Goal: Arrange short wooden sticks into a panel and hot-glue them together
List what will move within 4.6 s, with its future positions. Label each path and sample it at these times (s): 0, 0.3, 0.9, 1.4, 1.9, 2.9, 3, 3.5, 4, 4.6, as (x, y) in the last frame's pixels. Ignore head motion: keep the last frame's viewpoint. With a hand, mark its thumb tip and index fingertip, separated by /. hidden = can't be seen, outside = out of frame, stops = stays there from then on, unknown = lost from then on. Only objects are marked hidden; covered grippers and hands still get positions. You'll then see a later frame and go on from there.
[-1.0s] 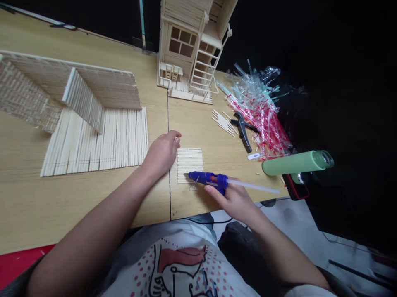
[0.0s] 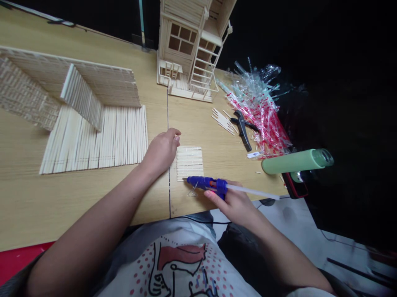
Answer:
blue hot glue gun: (209, 183) (210, 186) (208, 152) (199, 148) (201, 150) (202, 159) (202, 160) (203, 166) (203, 168) (204, 172)
right hand: (206, 192)/(202, 188) (206, 194)/(203, 190) (205, 158)/(202, 165) (195, 153)/(193, 155) (197, 155)/(195, 159) (199, 164)/(196, 162) (200, 165)/(196, 163) (200, 173)/(196, 168) (200, 175)/(196, 171) (201, 180)/(198, 177)

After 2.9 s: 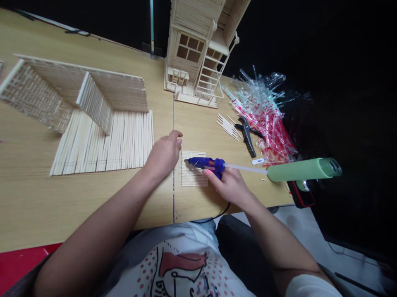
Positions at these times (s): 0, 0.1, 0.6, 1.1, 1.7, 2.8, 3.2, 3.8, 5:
blue hot glue gun: (208, 164) (208, 165) (208, 172) (209, 174) (209, 178) (210, 186) (211, 190) (211, 192) (229, 158)
right hand: (205, 169)/(201, 167) (205, 171)/(201, 168) (206, 179)/(201, 174) (206, 181)/(201, 176) (206, 186)/(203, 183) (206, 195)/(205, 192) (207, 198)/(208, 196) (208, 201)/(208, 199) (226, 162)/(224, 175)

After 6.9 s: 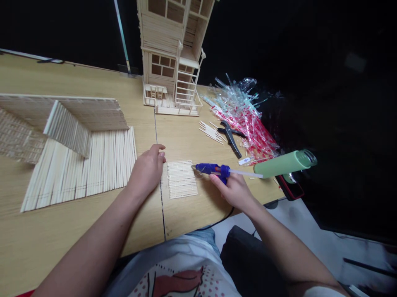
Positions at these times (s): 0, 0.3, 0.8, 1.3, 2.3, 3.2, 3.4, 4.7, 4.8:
blue hot glue gun: (213, 170) (215, 174) (216, 180) (218, 185) (220, 193) (220, 199) (221, 197) (222, 202) (222, 202)
right hand: (210, 174)/(207, 175) (212, 179)/(207, 178) (214, 186)/(209, 182) (215, 192)/(210, 188) (218, 200)/(214, 197) (218, 205)/(215, 203) (219, 206)/(215, 202) (221, 210)/(216, 206) (221, 210)/(217, 207)

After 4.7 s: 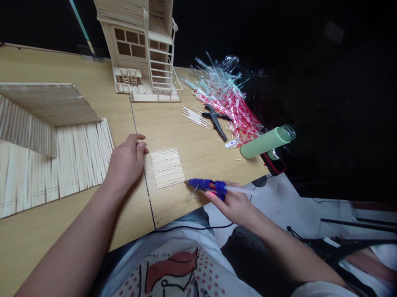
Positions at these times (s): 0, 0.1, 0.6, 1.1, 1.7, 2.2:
blue hot glue gun: (208, 186) (208, 186) (208, 167) (200, 160) (197, 160) (219, 159)
left hand: (143, 143)/(145, 137) (142, 143)/(145, 137) (142, 143)/(145, 137) (140, 141)/(144, 136) (109, 124)/(116, 121) (121, 134)/(123, 127)
right hand: (206, 193)/(203, 190) (206, 193)/(204, 191) (207, 175)/(200, 183) (198, 171)/(195, 174) (193, 170)/(186, 172) (225, 160)/(206, 165)

